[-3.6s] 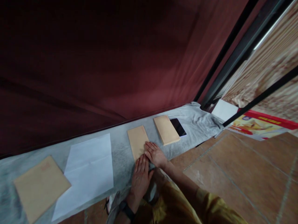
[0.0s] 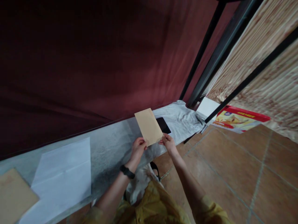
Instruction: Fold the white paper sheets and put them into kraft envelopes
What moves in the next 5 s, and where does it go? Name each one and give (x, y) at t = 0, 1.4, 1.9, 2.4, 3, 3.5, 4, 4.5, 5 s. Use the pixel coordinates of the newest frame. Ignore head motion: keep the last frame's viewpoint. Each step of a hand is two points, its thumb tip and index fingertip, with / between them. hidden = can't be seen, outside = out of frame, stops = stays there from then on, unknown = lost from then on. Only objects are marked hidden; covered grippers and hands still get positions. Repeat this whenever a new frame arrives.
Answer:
white paper sheet: (63, 177) (63, 177) (63, 177) (63, 177) (63, 177) (63, 177) (62, 182) (113, 161) (120, 159)

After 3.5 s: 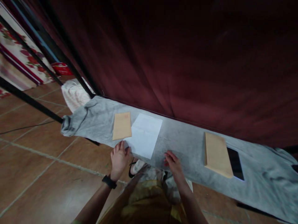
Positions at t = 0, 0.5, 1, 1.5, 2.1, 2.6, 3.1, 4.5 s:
white paper sheet: (145, 135) (144, 135) (173, 149) (178, 152) (176, 145) (176, 143) (174, 145) (174, 129)
left hand: (129, 148)/(125, 141) (127, 144)/(126, 143) (151, 151)/(148, 148) (167, 139)/(165, 138) (168, 136)/(165, 135) (166, 135)/(163, 134) (164, 160)/(167, 148) (162, 131)/(160, 128)
right hand: (167, 155)/(165, 152) (153, 150)/(153, 154) (187, 173)/(187, 180) (199, 165)/(197, 160) (192, 151)/(191, 151) (192, 148)/(192, 148) (181, 172)/(183, 160) (194, 158)/(194, 151)

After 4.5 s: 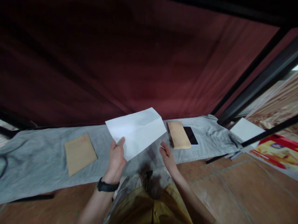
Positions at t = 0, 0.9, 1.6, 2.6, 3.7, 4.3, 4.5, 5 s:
white paper sheet: (136, 132) (149, 149) (149, 149) (145, 145) stops
right hand: (162, 149)/(162, 143) (163, 153)/(162, 146) (169, 168)/(163, 157) (164, 162)/(157, 153) (164, 164)/(158, 153) (164, 164)/(158, 153) (164, 163)/(158, 153) (165, 166)/(158, 153)

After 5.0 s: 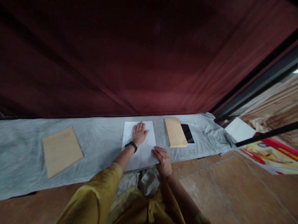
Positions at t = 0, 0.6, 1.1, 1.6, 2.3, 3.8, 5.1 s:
left hand: (149, 132)/(146, 125) (145, 144)/(146, 136) (137, 170)/(139, 158) (130, 163)/(141, 155) (139, 169)/(142, 157) (132, 168)/(136, 157) (120, 163)/(126, 161)
right hand: (159, 165)/(152, 152) (159, 164)/(152, 152) (160, 160)/(153, 151) (165, 162)/(158, 152) (143, 157)/(143, 148) (153, 166)/(153, 154) (159, 160)/(154, 158)

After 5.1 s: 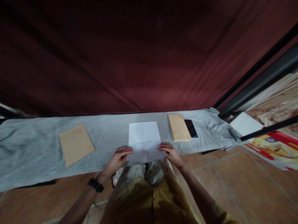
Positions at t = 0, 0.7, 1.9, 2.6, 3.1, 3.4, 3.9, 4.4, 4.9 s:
white paper sheet: (145, 141) (143, 136) stops
left hand: (128, 155)/(133, 153) (132, 146)/(133, 147) (131, 140)/(130, 142) (131, 138)/(129, 140) (131, 138)/(129, 139) (131, 138)/(129, 138) (133, 137)/(131, 133) (142, 139)/(139, 130) (138, 139)/(133, 131)
right hand: (164, 152)/(158, 150) (157, 140)/(157, 142) (158, 135)/(158, 137) (158, 135)/(158, 136) (158, 135)/(159, 136) (158, 134)/(160, 131) (143, 142)/(144, 135) (149, 141)/(152, 133) (147, 136)/(149, 128)

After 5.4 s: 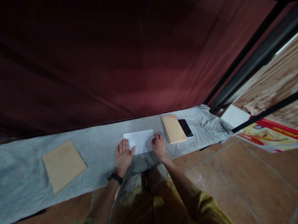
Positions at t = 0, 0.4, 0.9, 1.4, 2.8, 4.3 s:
left hand: (134, 148)/(128, 140) (133, 148)/(128, 140) (118, 148)/(117, 142) (149, 149)/(151, 142) (133, 150)/(134, 152) (133, 139)/(130, 141)
right hand: (154, 140)/(156, 135) (152, 138)/(151, 139) (146, 146)/(143, 146) (153, 162)/(147, 155) (155, 143)/(153, 146) (153, 139)/(154, 142)

